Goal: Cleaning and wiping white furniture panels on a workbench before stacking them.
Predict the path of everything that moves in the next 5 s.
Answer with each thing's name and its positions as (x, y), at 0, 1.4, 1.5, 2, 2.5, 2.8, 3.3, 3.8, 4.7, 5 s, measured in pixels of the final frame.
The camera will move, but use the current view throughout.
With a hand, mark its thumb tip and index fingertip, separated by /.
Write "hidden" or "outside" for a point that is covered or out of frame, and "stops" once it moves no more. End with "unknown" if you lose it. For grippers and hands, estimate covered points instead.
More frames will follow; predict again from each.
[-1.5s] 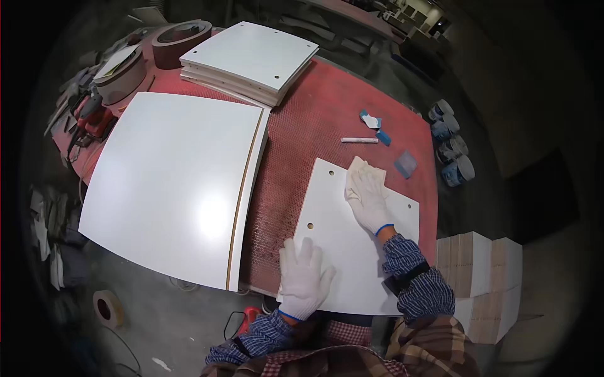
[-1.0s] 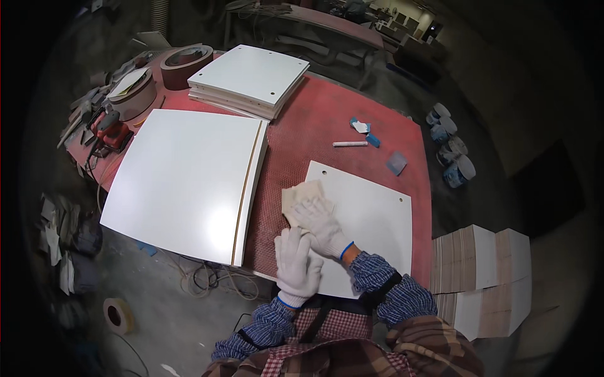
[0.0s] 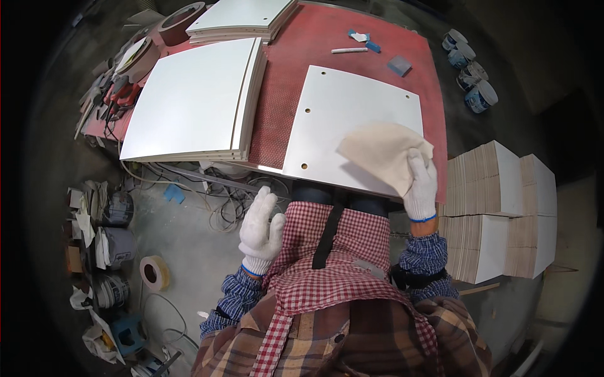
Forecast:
beige wiping cloth: (385, 154) (392, 94) (412, 99) (343, 82) (310, 156) (416, 170) (418, 179) (409, 104) (481, 187) (463, 108)
white furniture panel: (357, 131) (357, 131) (357, 131) (357, 131) (357, 131) (357, 131) (357, 131) (356, 142) (405, 121) (386, 59)
left hand: (280, 215)/(271, 196) (296, 146)/(293, 135) (298, 143)/(295, 131) (299, 150)/(296, 135) (266, 188)/(259, 170) (287, 167)/(278, 149) (305, 199)/(287, 172) (290, 180)/(294, 170) (327, 137)/(332, 105) (326, 28)/(309, 27)
right hand: (410, 153)/(400, 142) (371, 92)/(374, 83) (397, 93)/(399, 89) (325, 93)/(328, 79) (297, 184)/(288, 158) (395, 179)/(404, 157) (400, 190)/(404, 168) (393, 108)/(394, 94) (498, 203)/(491, 196) (479, 109)/(469, 107)

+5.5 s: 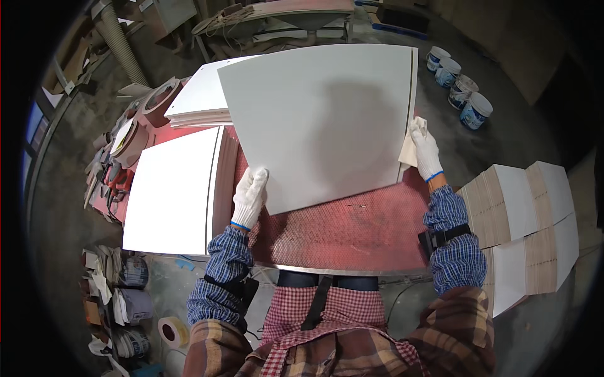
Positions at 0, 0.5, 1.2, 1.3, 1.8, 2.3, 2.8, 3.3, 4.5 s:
beige wiping cloth: (412, 143) (430, 228) (375, 244) (394, 213) (314, 226) (396, 181) (292, 188) (378, 250) (291, 267)
white furniture panel: (326, 127) (354, 219) (348, 219) stops
left hand: (262, 170)/(268, 166) (279, 221)/(283, 222) (296, 237)/(287, 216) (295, 241)/(286, 219) (277, 235)/(272, 218) (285, 246)/(279, 225) (279, 243)/(266, 221) (219, 228)/(237, 209) (236, 219)/(251, 204)
right hand: (413, 123)/(409, 129) (431, 211)/(431, 216) (356, 269)/(349, 247) (371, 226)/(370, 202) (288, 252)/(286, 223) (375, 181)/(382, 161) (275, 208)/(268, 187) (356, 262)/(359, 239) (275, 286)/(265, 266)

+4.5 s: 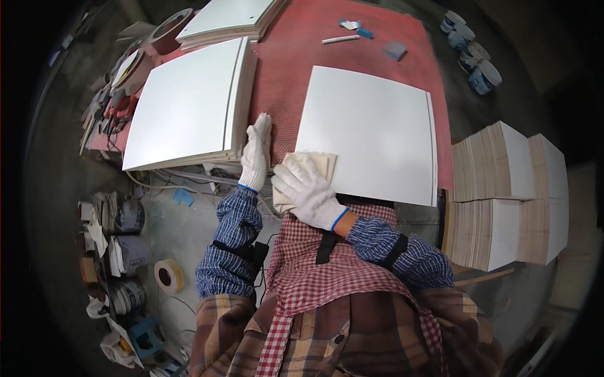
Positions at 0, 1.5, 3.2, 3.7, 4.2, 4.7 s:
beige wiping cloth: (305, 177) (421, 107) (315, 173) (425, 141) (338, 77) (331, 138)
left hand: (249, 125)/(263, 116) (298, 148)/(291, 129) (236, 137)/(251, 127) (306, 149)/(294, 128) (307, 156)/(295, 134) (300, 147)/(286, 126)
right hand: (286, 200)/(276, 177) (399, 105)/(408, 89) (302, 202)/(294, 176) (407, 148)/(414, 125) (316, 87)/(319, 69) (314, 171)/(309, 139)

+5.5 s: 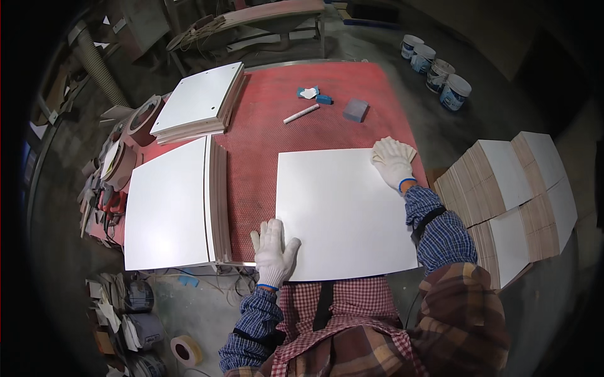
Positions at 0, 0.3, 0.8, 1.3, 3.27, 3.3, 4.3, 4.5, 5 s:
beige wiping cloth: (394, 154) (368, 204) (380, 174) (287, 192) (382, 253) (395, 251) (307, 160) (286, 200) (366, 244)
left hand: (298, 242)/(278, 222) (285, 234)/(275, 220) (272, 276)/(281, 279) (249, 260)/(292, 266) (285, 258)/(296, 266) (286, 258)/(297, 265) (291, 264)/(303, 272) (251, 265)/(300, 269) (283, 265)/(301, 263)
right hand: (373, 162)/(377, 150) (346, 225)/(346, 200) (363, 187)/(363, 166) (274, 215)/(269, 192) (357, 273)/(360, 249) (370, 268)/(374, 245) (289, 177)/(289, 156) (272, 223)/(267, 200) (340, 262)/(344, 237)

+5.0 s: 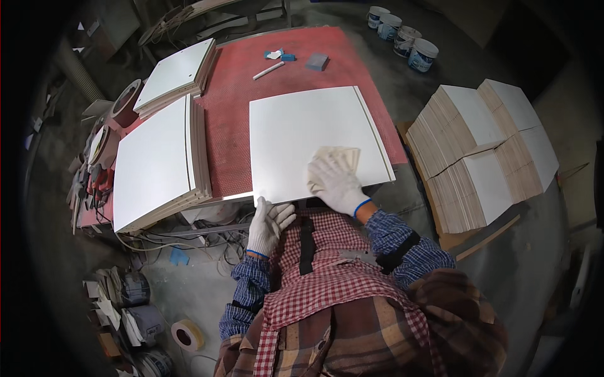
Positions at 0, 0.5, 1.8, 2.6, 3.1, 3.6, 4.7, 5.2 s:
beige wiping cloth: (333, 167) (358, 115) (339, 133) (281, 131) (179, 64) (179, 78) stops
white furniture panel: (316, 142) (307, 144) (169, 146) (157, 170) (157, 168) (163, 174) (176, 181) (212, 157)
bundle of white grooved panels: (156, 164) (156, 164) (156, 164) (156, 164) (156, 164) (156, 164) (171, 178) (211, 151)
left hand: (258, 197)/(277, 200) (280, 191)/(293, 193) (131, 198)/(139, 190) (124, 228)/(135, 222) (133, 233)/(143, 251) (123, 227)/(125, 231) (130, 224)/(148, 238) (160, 217)/(169, 224)
right hand: (312, 189)/(312, 165) (339, 123)/(340, 106) (357, 117)/(347, 125) (293, 108)/(291, 114) (179, 69)/(179, 59) (195, 114)/(215, 111) (201, 121)/(216, 141) (248, 95)/(262, 120)

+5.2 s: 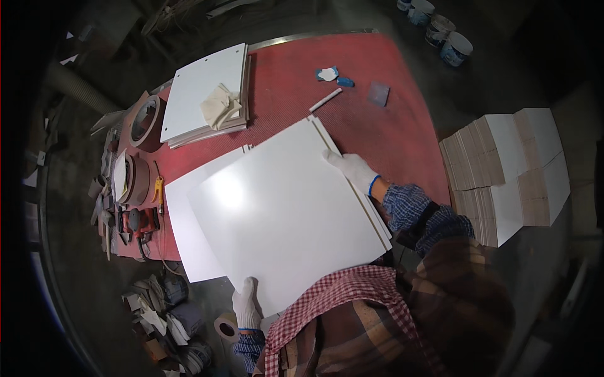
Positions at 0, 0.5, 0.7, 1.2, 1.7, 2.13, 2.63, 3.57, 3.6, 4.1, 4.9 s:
white furniture panel: (288, 217) (366, 163) (369, 191) (367, 195) (385, 180) (384, 180) (389, 184) (394, 205) (394, 191) (446, 177) (534, 264)
bundle of white grooved panels: (293, 219) (361, 114) (367, 165) (365, 175) (380, 157) (382, 154) (385, 162) (392, 170) (390, 161) (450, 171) (536, 265)
left hand: (246, 278)/(249, 276) (315, 206)/(311, 204) (307, 218)/(309, 212) (310, 227)/(302, 220) (326, 213)/(313, 202) (334, 210)/(303, 193) (309, 211)/(295, 205) (317, 196)/(313, 187) (318, 194)/(314, 185) (368, 159)/(362, 148) (538, 226)/(534, 218)
right hand: (324, 154)/(333, 171) (445, 134)/(440, 128) (445, 164)/(447, 149) (416, 186)/(417, 167) (442, 171)/(442, 158) (445, 168)/(447, 150) (447, 166)/(443, 158) (450, 166)/(445, 144) (454, 162)/(445, 141) (512, 196)/(494, 196) (536, 312)/(524, 304)

